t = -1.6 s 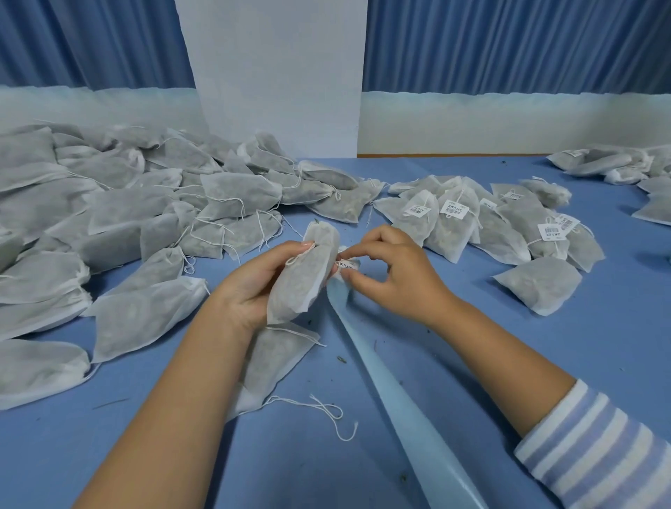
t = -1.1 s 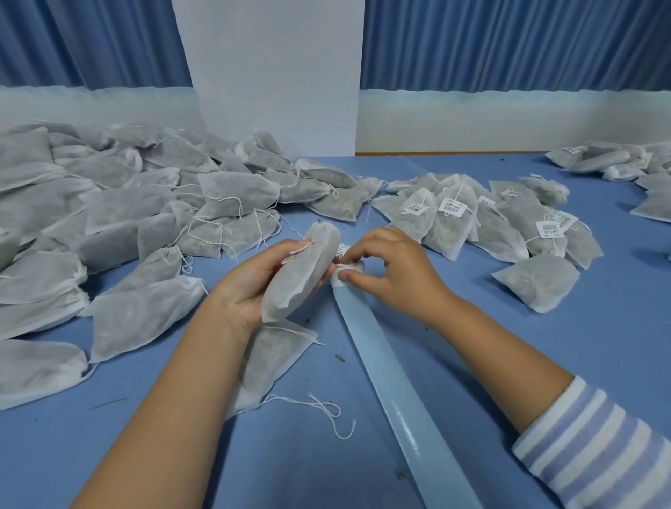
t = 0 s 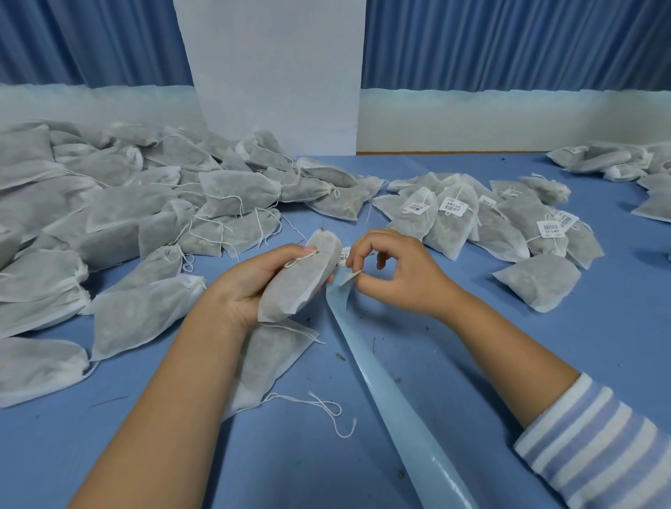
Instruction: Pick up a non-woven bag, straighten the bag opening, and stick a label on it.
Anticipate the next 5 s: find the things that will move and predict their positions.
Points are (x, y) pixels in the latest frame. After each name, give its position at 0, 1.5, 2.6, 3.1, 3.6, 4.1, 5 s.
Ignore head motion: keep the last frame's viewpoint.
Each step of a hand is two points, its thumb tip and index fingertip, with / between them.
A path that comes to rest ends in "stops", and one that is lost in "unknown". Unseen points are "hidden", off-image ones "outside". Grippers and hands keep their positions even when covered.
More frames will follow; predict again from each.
white non-woven drawstring bag: (301, 277) (328, 277) (331, 294) (333, 275) (337, 264) (375, 209) (489, 237)
label roll with light blue backing strip: (382, 378) (396, 375) stops
white barcode label: (352, 276) (365, 210) (341, 258) (337, 247) (338, 240) (377, 193) (496, 227)
white barcode label: (345, 255) hidden hidden hidden hidden (351, 276) (351, 276)
left hand: (315, 256)/(327, 263) (339, 268)/(328, 271) (353, 272)/(339, 286) (328, 237)/(338, 251) (324, 229)/(336, 250) (284, 260)/(285, 277) (277, 296)/(288, 284)
right hand: (358, 277)/(355, 271) (373, 219)/(369, 215) (344, 264)/(351, 255) (344, 245)/(342, 256) (341, 245)/(345, 234) (392, 228)/(383, 215) (398, 252)/(397, 228)

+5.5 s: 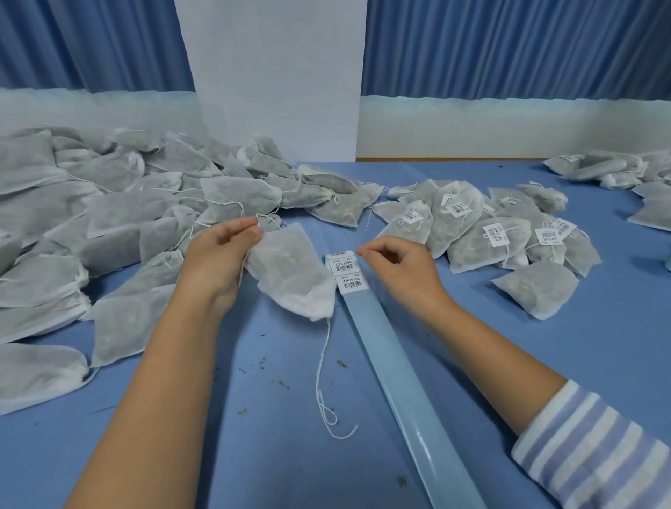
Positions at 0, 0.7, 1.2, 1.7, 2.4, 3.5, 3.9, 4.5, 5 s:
white non-woven drawstring bag: (292, 271) (316, 277) (304, 282) (275, 316) (330, 316) (306, 323) (311, 327) stops
left hand: (261, 232)/(259, 220) (293, 227)/(297, 218) (338, 266)/(335, 255) (330, 283)/(333, 297) (329, 232)/(345, 233) (331, 252)/(342, 265) (340, 260)/(345, 271) (342, 259)/(345, 268) (340, 263)/(338, 271)
right hand: (364, 252)/(357, 251) (338, 261)/(332, 269) (347, 280)/(333, 274) (364, 247)/(364, 248) (357, 248)/(361, 280) (353, 258)/(350, 255) (345, 266)/(344, 268) (346, 268)/(363, 254) (348, 268)/(340, 269)

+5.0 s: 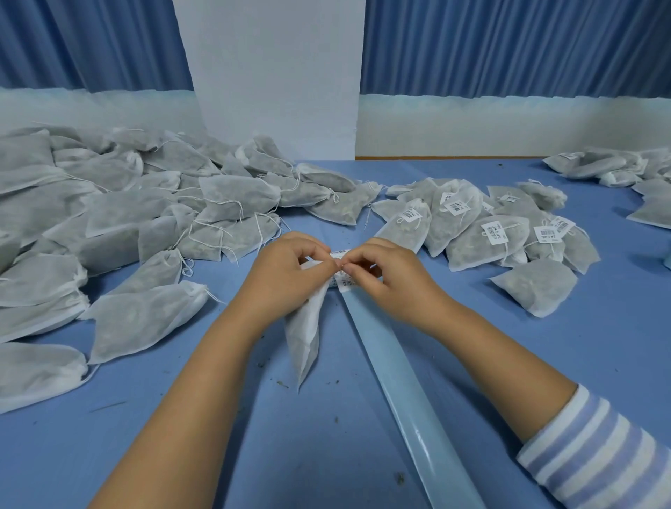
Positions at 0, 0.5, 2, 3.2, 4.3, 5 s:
white non-woven drawstring bag: (305, 325) (301, 325) (306, 329) (299, 337) (303, 329) (310, 293)
left hand: (338, 261)/(336, 270) (336, 259)/(339, 271) (348, 276)/(346, 285) (356, 277)/(342, 288) (347, 253)/(350, 272) (304, 234)/(289, 260)
right hand: (346, 266)/(338, 267) (345, 262)/(342, 270) (351, 253)/(350, 252) (359, 236)/(361, 240) (369, 226)/(368, 231) (346, 251)/(345, 253)

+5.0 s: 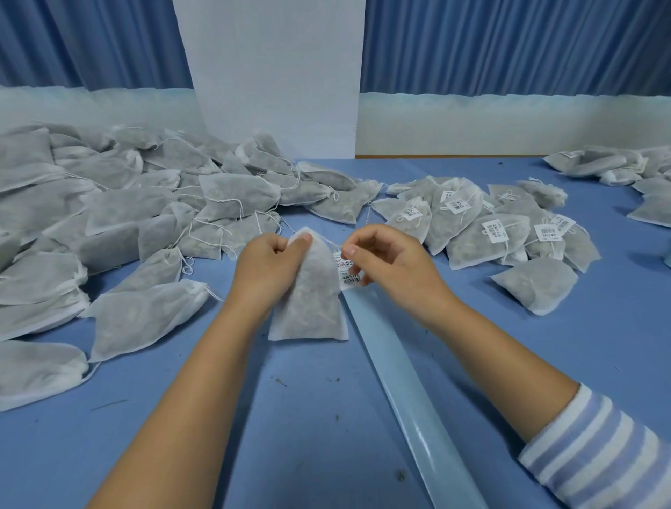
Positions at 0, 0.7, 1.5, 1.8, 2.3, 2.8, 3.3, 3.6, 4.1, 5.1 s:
white non-woven drawstring bag: (310, 291) (324, 262) (322, 267) (317, 272) (331, 294) (316, 280) (309, 273) (310, 273) (337, 299) (327, 275)
white barcode label: (351, 280) (351, 280) (351, 280) (351, 280) (351, 273) (352, 266) (343, 267) (344, 268) (353, 247) (367, 213)
left hand: (305, 232)/(290, 258) (298, 216)/(311, 227) (332, 246)/(323, 244) (314, 256)/(314, 250) (328, 274)/(339, 274) (317, 255)/(339, 258) (312, 249)/(334, 251) (313, 251)/(331, 255) (347, 283)/(347, 263) (335, 266)/(320, 273)
right hand: (346, 249)/(346, 251) (328, 271)/(327, 270) (334, 273)/(332, 270) (372, 251)/(367, 244) (362, 278)/(363, 270) (354, 273)/(350, 257) (356, 262)/(347, 252) (356, 267)/(352, 264) (351, 248)/(351, 210) (370, 222)/(373, 214)

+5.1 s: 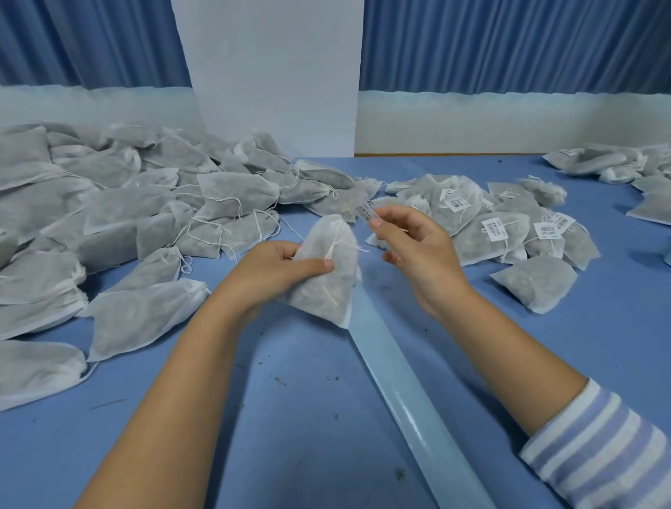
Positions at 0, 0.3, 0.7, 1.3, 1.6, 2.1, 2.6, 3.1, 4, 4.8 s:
white non-woven drawstring bag: (326, 274) (331, 276) (339, 277) (344, 269) (343, 265) (331, 246) (382, 237) (395, 227) stops
white non-woven drawstring bag: (141, 317) (141, 317) (141, 317) (141, 317) (141, 317) (141, 317) (141, 317) (141, 317) (142, 319) (169, 313)
white barcode label: (366, 211) (346, 250) (349, 250) (345, 241) (343, 236) (324, 219) (386, 224) (403, 222) stops
left hand: (334, 264)/(319, 271) (345, 268)/(334, 268) (351, 270)/(351, 257) (335, 232)/(352, 243) (335, 226)/(350, 235) (309, 215)/(332, 229) (275, 252)/(288, 247) (242, 274)/(257, 252) (311, 279)/(313, 286) (326, 267)/(332, 270)
right hand: (369, 220)/(372, 212) (353, 241)/(349, 243) (352, 245)/(356, 243) (353, 237)/(349, 249) (351, 236)/(337, 243) (343, 249)/(355, 214) (389, 257)/(383, 240) (383, 263)/(381, 236) (348, 256)/(338, 245) (336, 291)/(335, 278)

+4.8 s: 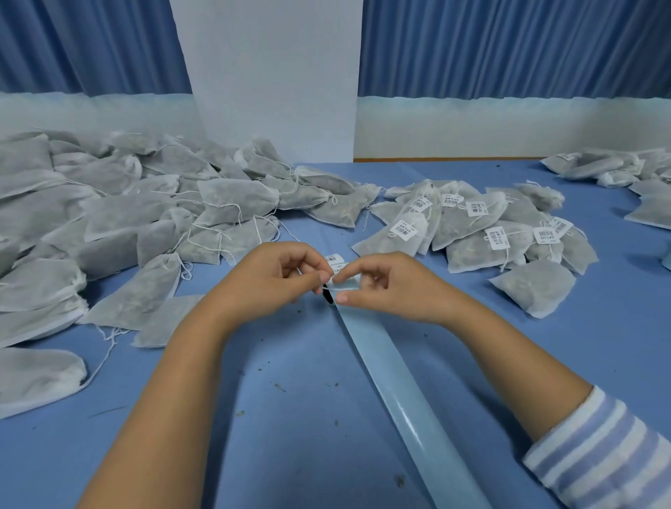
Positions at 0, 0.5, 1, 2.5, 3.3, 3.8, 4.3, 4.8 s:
white non-woven drawstring bag: (170, 321) (184, 320) (261, 318) (297, 354) (304, 351) (306, 355) stops
left hand: (326, 274)/(331, 276) (332, 268)/(338, 269) (321, 282)/(326, 283) (336, 269)/(347, 277) (334, 273)/(336, 275) (339, 281)/(335, 295) (329, 273)/(338, 273) (339, 274)/(344, 265)
right hand: (335, 297)/(335, 284) (337, 279)/(340, 291) (378, 227)/(374, 237) (341, 275)/(333, 271) (345, 275)/(355, 268) (341, 281)/(328, 272) (342, 268)/(336, 277) (344, 267)/(341, 278)

